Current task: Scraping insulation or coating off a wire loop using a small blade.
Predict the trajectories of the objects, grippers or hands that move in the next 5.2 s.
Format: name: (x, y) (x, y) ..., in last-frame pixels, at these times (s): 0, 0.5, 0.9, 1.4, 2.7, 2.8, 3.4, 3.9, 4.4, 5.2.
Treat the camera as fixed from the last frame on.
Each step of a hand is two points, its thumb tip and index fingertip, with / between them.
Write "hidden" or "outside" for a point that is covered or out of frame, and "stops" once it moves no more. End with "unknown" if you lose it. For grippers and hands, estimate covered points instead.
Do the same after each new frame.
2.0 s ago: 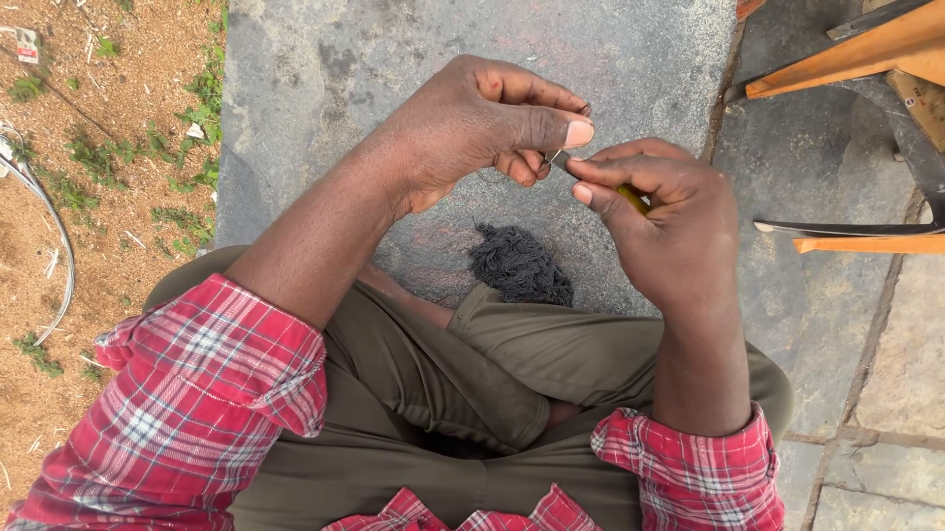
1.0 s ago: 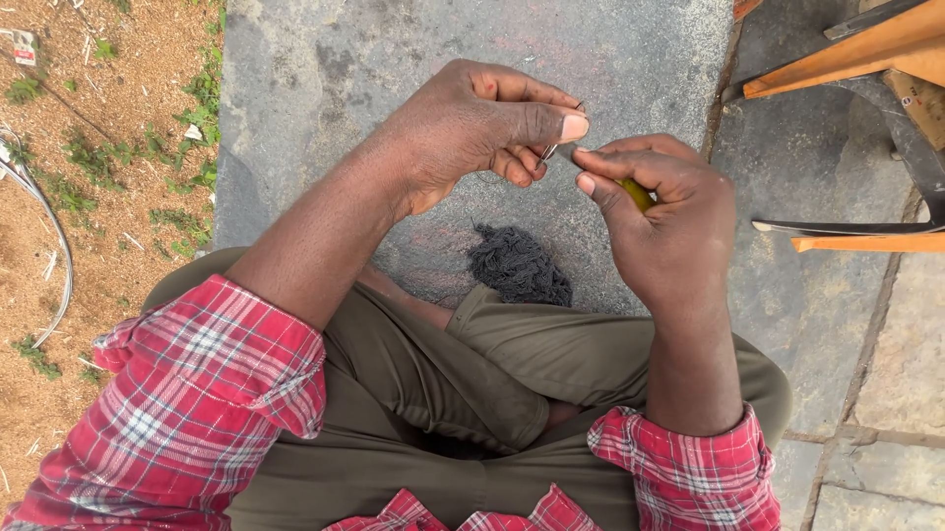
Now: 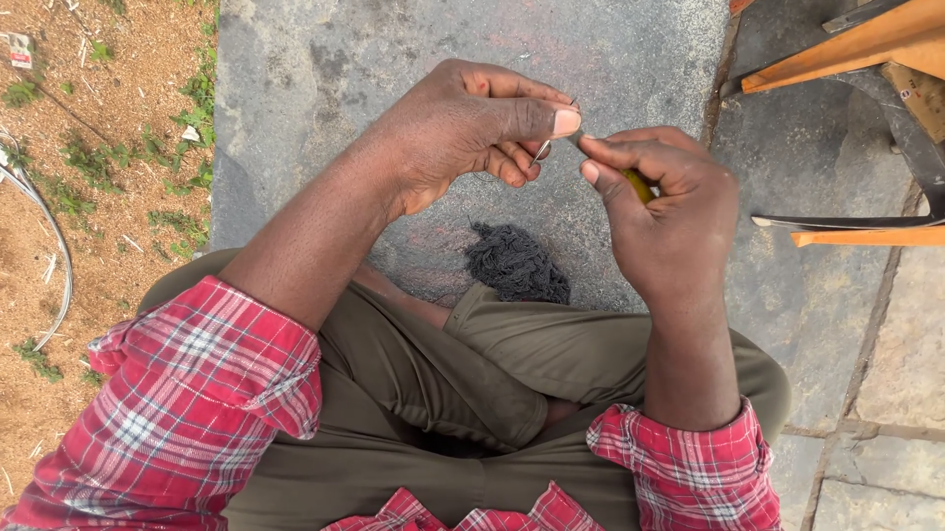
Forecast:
thin metal wire loop: (552, 137) (553, 140) (564, 126) (562, 133) (571, 119) (568, 115) (563, 126) (560, 135) (576, 151) (565, 133)
yellow utility knife: (642, 192) (628, 194) (599, 236) (607, 249) (634, 193) (636, 192) (630, 197) (634, 201) (615, 240) (614, 209)
left hand: (565, 121)/(564, 109) (564, 130)/(564, 110) (561, 143)/(576, 96) (559, 174)/(587, 104) (553, 142)/(585, 77) (553, 143)/(583, 73) (559, 140)/(568, 99) (566, 144)/(563, 109) (567, 198)/(587, 122) (559, 148)/(560, 110)
right hand: (577, 171)/(581, 149) (570, 180)/(569, 158) (566, 192)/(559, 173) (597, 172)/(579, 164) (583, 164)/(600, 153) (600, 148)/(612, 138) (583, 152)/(584, 131) (563, 162)/(563, 153) (620, 151)/(607, 143) (552, 179)/(564, 173)

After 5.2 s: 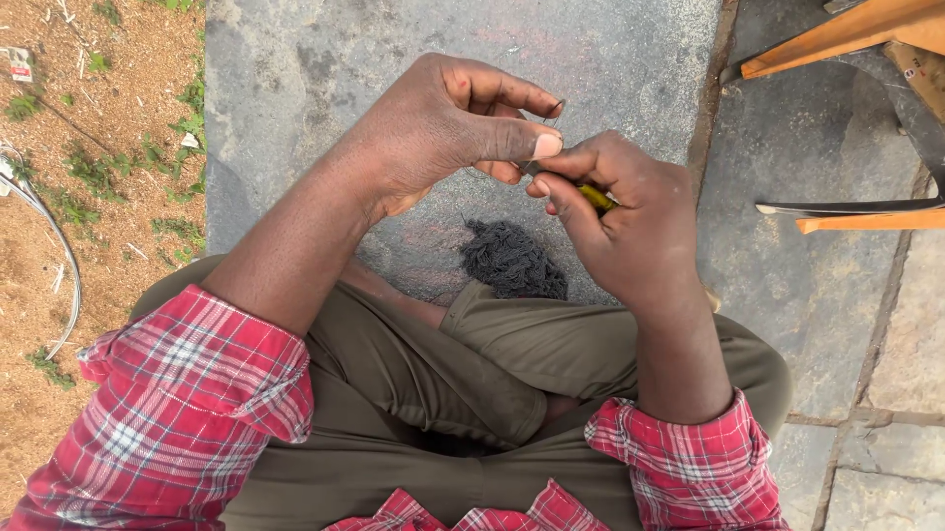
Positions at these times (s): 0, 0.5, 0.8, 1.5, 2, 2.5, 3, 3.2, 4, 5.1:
thin metal wire loop: (551, 127) (545, 129) (524, 139) (530, 149) (529, 151) (537, 149) (543, 152) (544, 149) (526, 149) (523, 139)
yellow utility knife: (602, 202) (618, 190) (595, 202) (626, 176) (626, 186) (625, 175) (625, 168) (632, 163) (632, 179) (626, 179)
left hand: (545, 142)/(546, 104) (545, 149)/(546, 104) (537, 114)/(523, 128) (544, 125)/(527, 141) (543, 127)/(529, 140) (548, 140)/(536, 140) (553, 142)/(543, 134) (553, 146)/(542, 132) (537, 126)/(537, 119) (535, 109)/(530, 123)
right hand: (539, 175)/(551, 167) (553, 157)/(562, 144) (536, 173)/(555, 164) (557, 141)/(570, 143) (563, 144)/(575, 144) (576, 132)/(575, 131) (579, 130)/(584, 135) (562, 147)/(573, 145) (556, 158)/(568, 153) (566, 145)/(561, 124)

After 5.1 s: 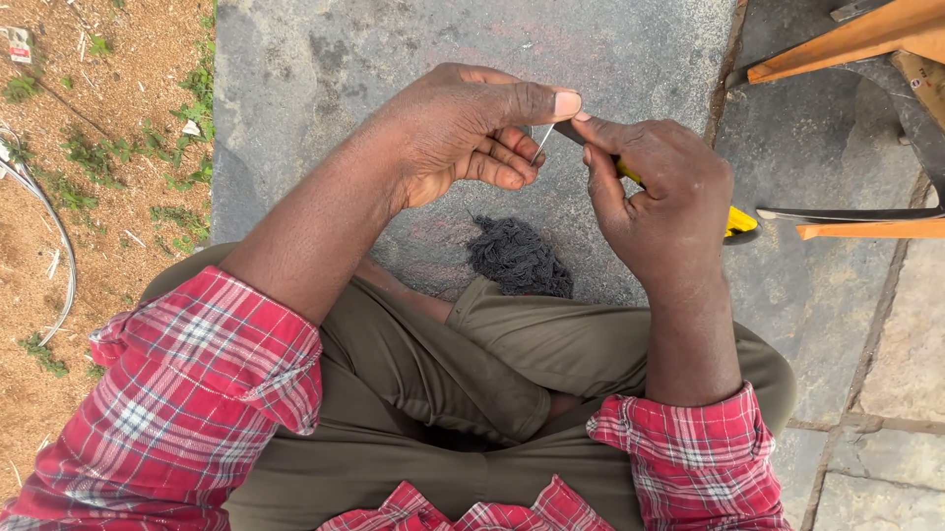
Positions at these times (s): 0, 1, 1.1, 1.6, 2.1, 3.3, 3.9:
thin metal wire loop: (545, 137) (544, 141) (546, 141) (546, 145) (553, 146) (568, 134) (581, 124)
yellow utility knife: (647, 180) (645, 181) (646, 182) (659, 177) (608, 227) (661, 168) (640, 177)
left hand: (561, 107)/(551, 121) (562, 110)/(549, 124) (563, 111)/(549, 123) (561, 113)/(548, 134) (565, 134)/(564, 113) (542, 91)/(587, 112) (558, 132)/(595, 63)
right hand: (588, 144)/(585, 123) (585, 145)/(582, 134) (582, 151)/(574, 131) (580, 150)/(578, 134) (576, 163)/(568, 138) (620, 122)/(640, 112) (608, 120)/(624, 130)

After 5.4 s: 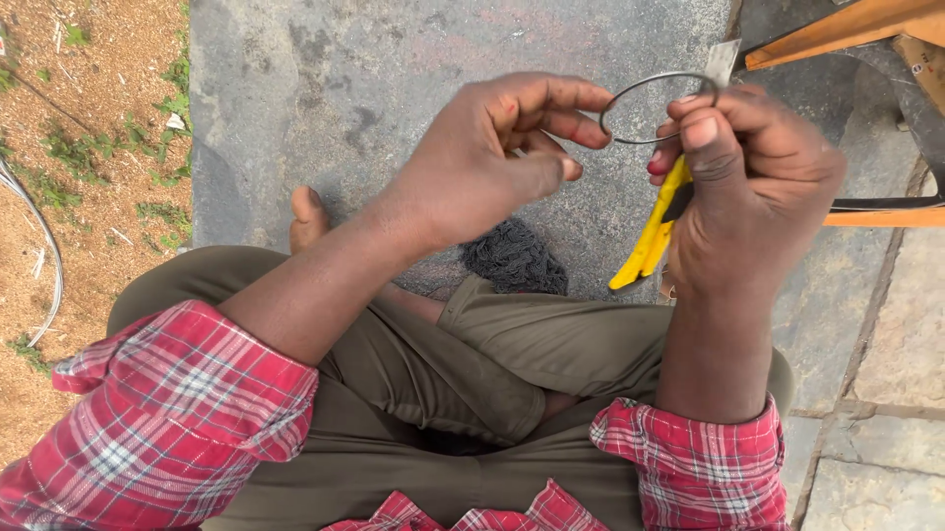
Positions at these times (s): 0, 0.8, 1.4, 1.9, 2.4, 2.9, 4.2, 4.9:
thin metal wire loop: (659, 108) (627, 119) (642, 140) (637, 133) (631, 124) (620, 120) (612, 114) (603, 104)
yellow utility knife: (673, 184) (649, 206) (627, 203) (642, 194) (656, 186) (638, 190) (612, 206) (612, 204)
left hand: (575, 148)/(601, 93) (574, 121)/(558, 123) (592, 152)/(576, 147) (588, 150)/(569, 153) (584, 144)/(560, 148) (574, 139)/(554, 142) (563, 129)/(542, 133) (558, 126)/(539, 129)
right hand: (674, 121)/(671, 115) (610, 175)/(657, 149) (608, 159)/(640, 130) (616, 143)/(643, 129) (623, 133)/(644, 121) (597, 154)/(619, 133) (589, 157)/(610, 121) (596, 139)/(619, 106)

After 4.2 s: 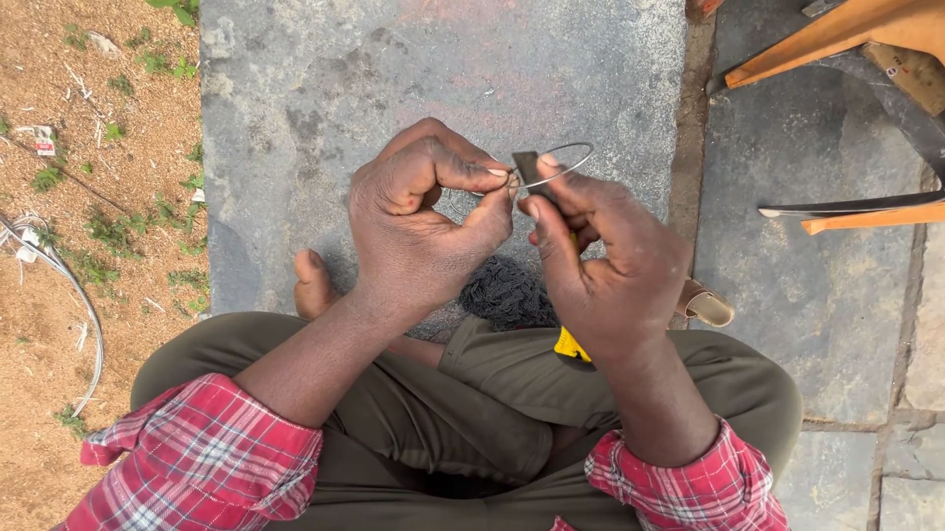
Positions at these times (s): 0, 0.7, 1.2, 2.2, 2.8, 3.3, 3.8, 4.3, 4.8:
thin metal wire loop: (551, 167) (543, 158) (550, 156) (550, 146) (558, 158) (549, 172) (516, 168) (541, 189) (546, 201)
yellow utility knife: (564, 248) (565, 246) (561, 237) (603, 245) (600, 233) (586, 270) (635, 209) (617, 207) (585, 230)
left hand: (509, 184)/(488, 190) (507, 181)/(487, 186) (517, 177)/(510, 168) (510, 163)/(498, 158) (526, 191)/(514, 184) (571, 278)/(561, 106) (543, 248)/(548, 130) (561, 270)/(557, 150) (563, 296)/(565, 147)
right hand: (538, 205)/(550, 173) (543, 189)/(556, 159) (533, 189)/(541, 158) (583, 167)/(603, 114) (594, 160)/(591, 143) (597, 180)/(586, 178) (583, 171)/(577, 154) (574, 163)/(593, 168) (536, 196)/(557, 189)

